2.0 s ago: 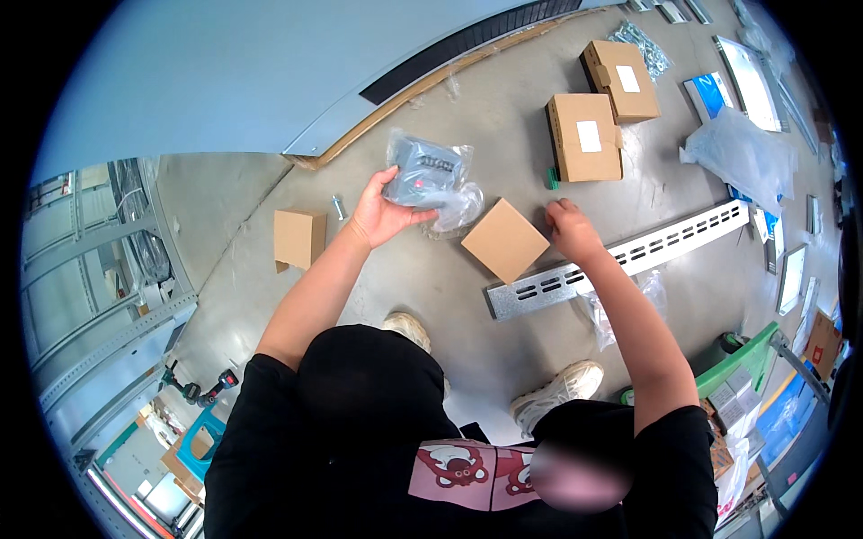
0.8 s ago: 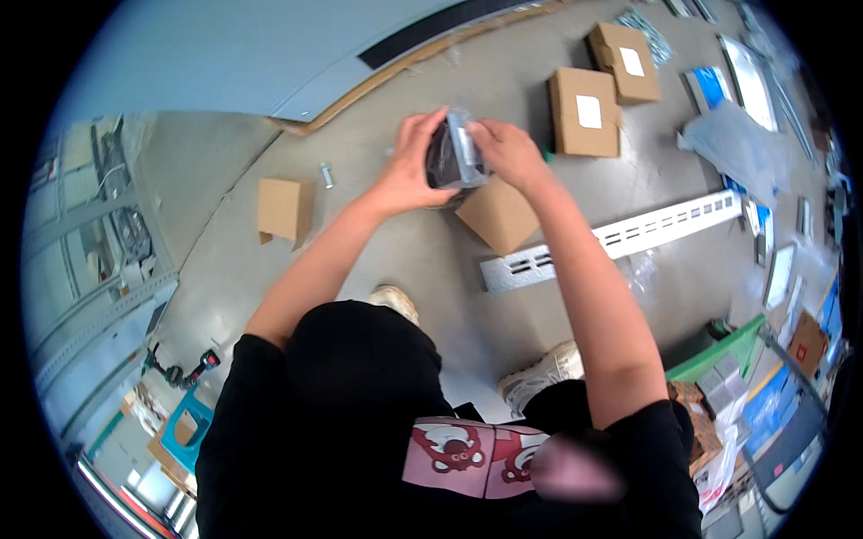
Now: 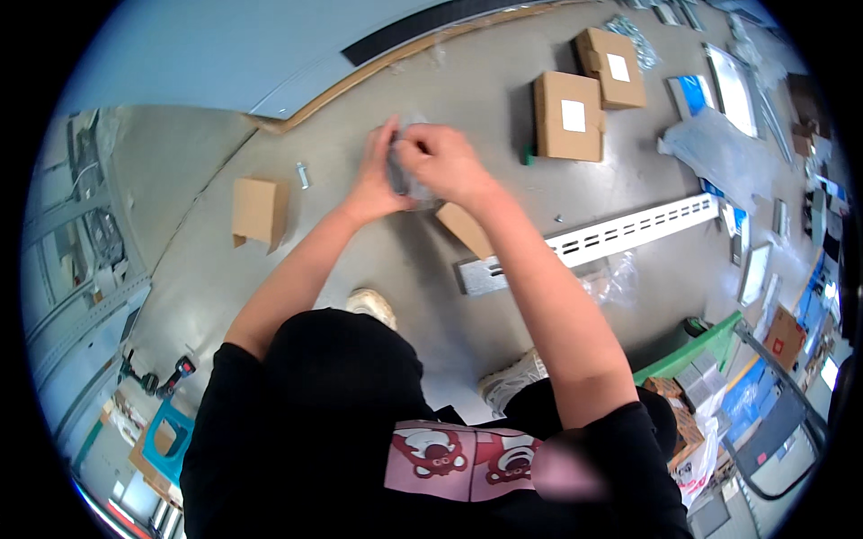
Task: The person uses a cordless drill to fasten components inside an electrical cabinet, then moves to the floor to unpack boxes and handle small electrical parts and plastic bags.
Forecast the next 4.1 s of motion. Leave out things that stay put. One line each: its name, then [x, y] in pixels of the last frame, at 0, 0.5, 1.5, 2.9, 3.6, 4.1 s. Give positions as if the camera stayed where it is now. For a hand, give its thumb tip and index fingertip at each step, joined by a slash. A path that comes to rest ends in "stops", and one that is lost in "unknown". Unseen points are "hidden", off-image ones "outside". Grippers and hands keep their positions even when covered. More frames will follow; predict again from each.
gray panel meter: [406, 170] [394, 154] [398, 186] [406, 189] stops
clear plastic bag: [414, 164] [411, 121] [371, 107] stops
small brown cardboard box: [465, 229] [465, 229] [465, 229] [479, 219] [496, 227] [489, 224]
green terminal connector: [529, 155] [529, 155] [529, 155] [529, 155] [527, 152] [557, 186]
left hand: [420, 196]/[397, 116] [412, 192]/[379, 114] [370, 181]/[378, 178] [443, 232]/[482, 181] [452, 249]/[490, 228] [245, 306]/[227, 292]
right hand: [403, 144]/[411, 152] [413, 69]/[418, 95] [602, 186]/[594, 187] [500, 234]/[506, 212] [517, 159]/[536, 162] [569, 194]/[555, 179]

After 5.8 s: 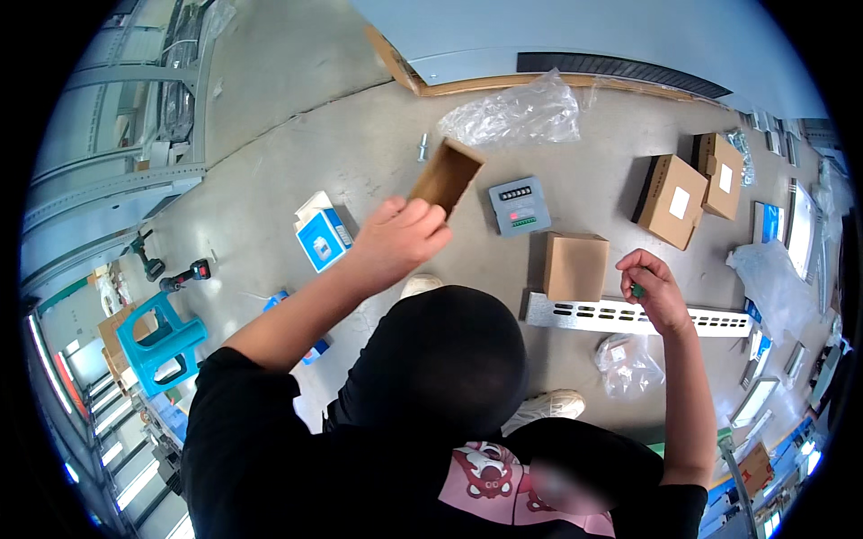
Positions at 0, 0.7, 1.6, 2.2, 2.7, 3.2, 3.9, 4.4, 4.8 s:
gray panel meter: [519, 206] [519, 206] [518, 187] [498, 178] stops
small brown cardboard box: [576, 267] [576, 267] [576, 267] [576, 270] [541, 289] [506, 295] [532, 282] [576, 306] [576, 315]
small open cardboard box: [444, 179] [445, 180] [428, 210] stops
green terminal connector: [636, 290] [617, 283] [617, 292] [612, 283] [608, 277] [572, 240] [504, 180] stops
left hand: [422, 234]/[430, 230] [477, 224]/[490, 206] [526, 165]/[511, 170] [539, 286]/[579, 233] [492, 307]/[542, 269] [477, 322]/[514, 277] [496, 310]/[541, 272] [539, 309]/[571, 251] [554, 301]/[566, 258]
right hand: [631, 274]/[622, 273] [609, 281]/[606, 275] [604, 285]/[601, 287] [587, 292]/[582, 280] [592, 279]/[590, 266] [504, 191]/[487, 170] [575, 271]/[580, 237] [566, 334]/[586, 297] [576, 339]/[586, 296]

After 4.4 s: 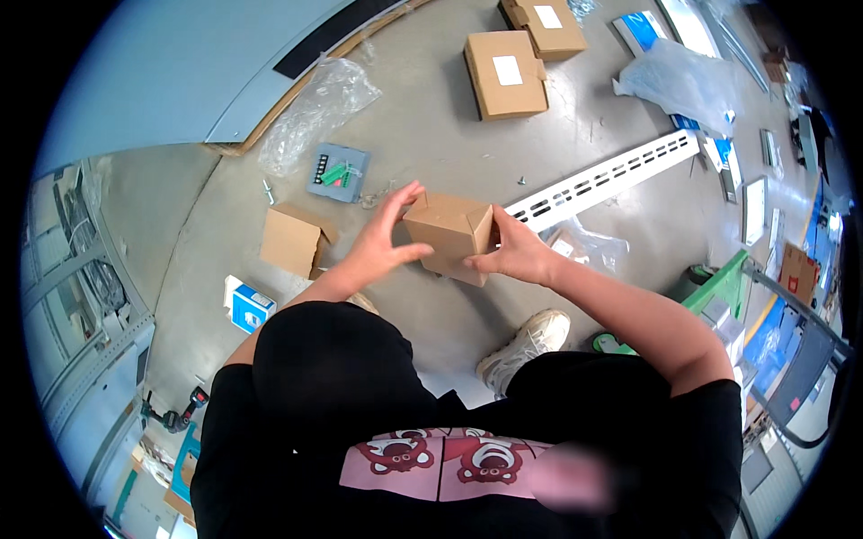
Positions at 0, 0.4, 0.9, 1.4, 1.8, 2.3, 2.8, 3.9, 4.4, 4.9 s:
small brown cardboard box: [450, 236] [450, 245] [442, 222] [444, 243] [430, 205] [417, 233] [379, 248] [399, 192] [376, 178] [369, 183]
green terminal connector: hidden hidden hidden hidden hidden hidden hidden hidden [426, 174] [453, 168]
left hand: [431, 260]/[423, 189] [433, 244]/[430, 197] [409, 206]/[429, 211] [402, 213]/[432, 242] [407, 212]/[414, 190] [395, 240]/[392, 211] [358, 245]/[356, 223] [401, 188]/[382, 117] [359, 165]/[342, 123] [328, 178]/[333, 139]
right hand: [473, 266]/[479, 219] [474, 266]/[475, 218] [475, 232]/[472, 201] [478, 253]/[450, 194] [457, 228]/[468, 195] [457, 254]/[459, 210] [419, 265]/[423, 236] [446, 164]/[412, 167] [448, 155]/[421, 158] [459, 154]/[458, 143]

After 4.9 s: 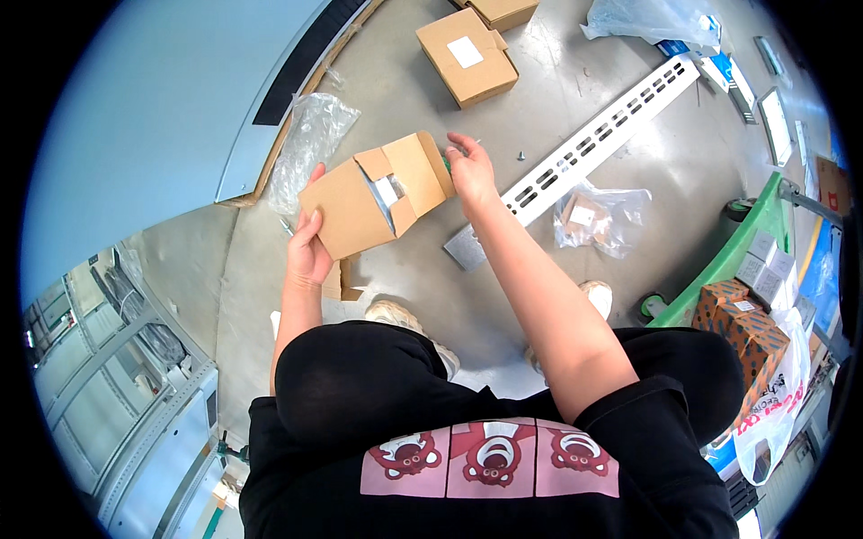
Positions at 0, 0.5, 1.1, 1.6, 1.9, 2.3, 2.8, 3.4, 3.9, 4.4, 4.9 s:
clear plastic bag: [311, 143] [311, 143] [311, 143] [311, 143] [311, 143] [311, 143] [311, 143] [342, 51] [552, 68] [656, 292] [578, 146]
small brown cardboard box: [361, 202] [346, 195] [350, 189] [299, 207] [293, 215] [279, 227] [336, 280] [338, 280] [342, 275] [352, 253] [362, 250]
slotted metal rail: [580, 152] [580, 152] [579, 154] [606, 181] stops
larger cardboard box with white label: [467, 57] [467, 57] [467, 57] [467, 57] [463, 54] outside outside stops
left hand: [321, 208]/[322, 171] [324, 191]/[299, 150] [321, 186]/[298, 145] [278, 213]/[257, 179] [281, 224]/[257, 188] [268, 238]/[249, 202] [327, 288]/[310, 252] [340, 284]/[323, 247] [329, 287]/[313, 248] [326, 264]/[310, 229] [348, 253]/[331, 221]
right hand: [448, 148]/[446, 137] [389, 195]/[385, 190] [504, 235]/[482, 223] [499, 182]/[497, 134] [456, 86]/[494, 28] outside [425, 168]/[404, 158] [371, 16]/[383, 16] [552, 56]/[549, 57] [646, 297]/[648, 291] [571, 150]/[588, 156]

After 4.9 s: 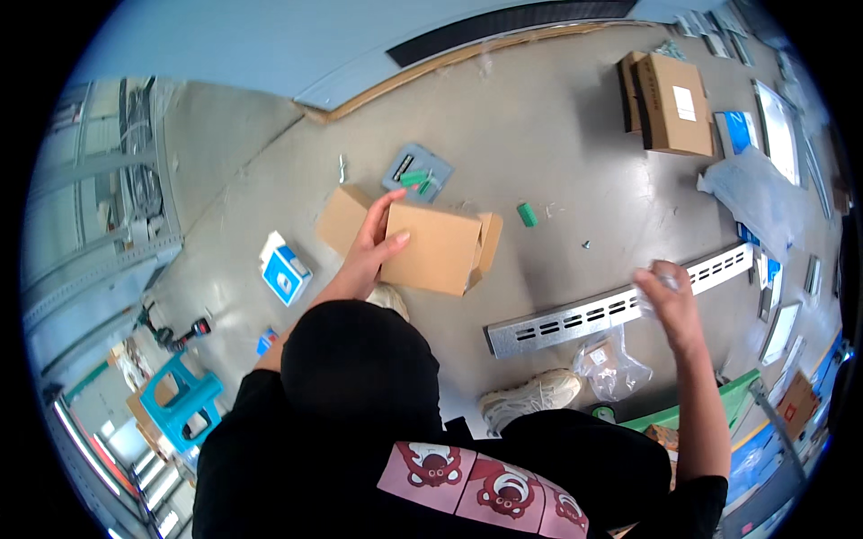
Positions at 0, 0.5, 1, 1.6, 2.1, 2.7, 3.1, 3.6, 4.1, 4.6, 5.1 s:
clear plastic bag: [655, 288] [478, 292] [477, 300] [521, 280] [546, 276] [537, 291] [529, 328] [471, 355] [503, 311] [529, 274] [505, 283]
small brown cardboard box: [433, 249] [252, 327] [302, 328] [448, 293] [356, 321] [315, 318] [269, 240] [350, 263] [350, 263] [350, 263] hidden
gray panel meter: hidden hidden hidden [488, 273] [506, 261] [499, 266] [499, 266] [507, 267] [463, 209] [465, 198] [501, 186]
clear plastic bag: hidden hidden hidden [492, 275] [510, 262] [503, 266] [503, 266] [512, 270] [478, 211] [477, 207] [507, 207]
left hand: [411, 237]/[407, 193] [388, 293]/[375, 248] [391, 315]/[376, 270] [420, 286]/[403, 244] [340, 281]/[359, 255] [306, 269]/[337, 246] [238, 256]/[245, 248] [482, 293]/[519, 241] [458, 204]/[468, 198] [452, 176]/[477, 200] [484, 154]/[508, 179]
right hand: [641, 279]/[649, 292] [456, 286]/[454, 269] [464, 294]/[458, 291] [511, 264]/[506, 263] [542, 262]/[539, 258] [520, 291]/[519, 290] [527, 323]/[520, 317] [479, 363]/[478, 351] [499, 320]/[508, 303] [522, 278]/[535, 268] [501, 278]/[515, 272]

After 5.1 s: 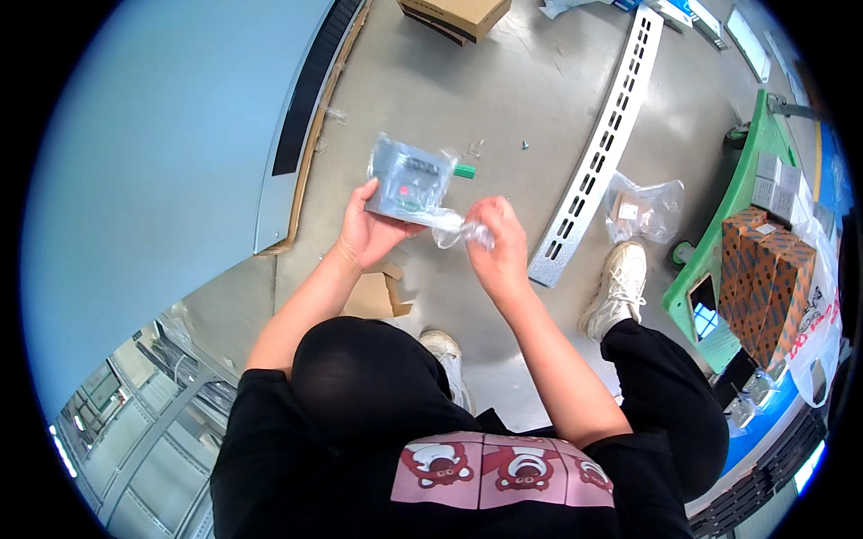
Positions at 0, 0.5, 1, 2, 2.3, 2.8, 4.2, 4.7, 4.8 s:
clear plastic bag: [479, 236] [485, 260] [471, 272] [429, 310] [452, 307] [464, 292] [500, 260] [513, 277] [511, 275]
gray panel meter: [409, 182] [391, 173] [391, 168] [383, 276] [424, 293] [430, 272] [472, 230] stops
clear plastic bag: [419, 191] [407, 204] [412, 186] [385, 269] [416, 287] [424, 270] [346, 232] [358, 240] [337, 245]
left hand: [373, 178]/[412, 172] [354, 166]/[399, 159] [375, 181]/[384, 141] [386, 305]/[368, 246] [396, 305]/[391, 289] [383, 275]/[381, 272] [338, 252]/[338, 235] [343, 247]/[345, 228] [327, 240]/[325, 225]
right hand: [468, 237]/[470, 224] [481, 259]/[479, 249] [464, 245]/[457, 222] [415, 287]/[406, 291] [436, 292]/[432, 290] [444, 277]/[451, 259] [485, 238]/[490, 235] [523, 247]/[510, 251] [523, 246]/[509, 247]

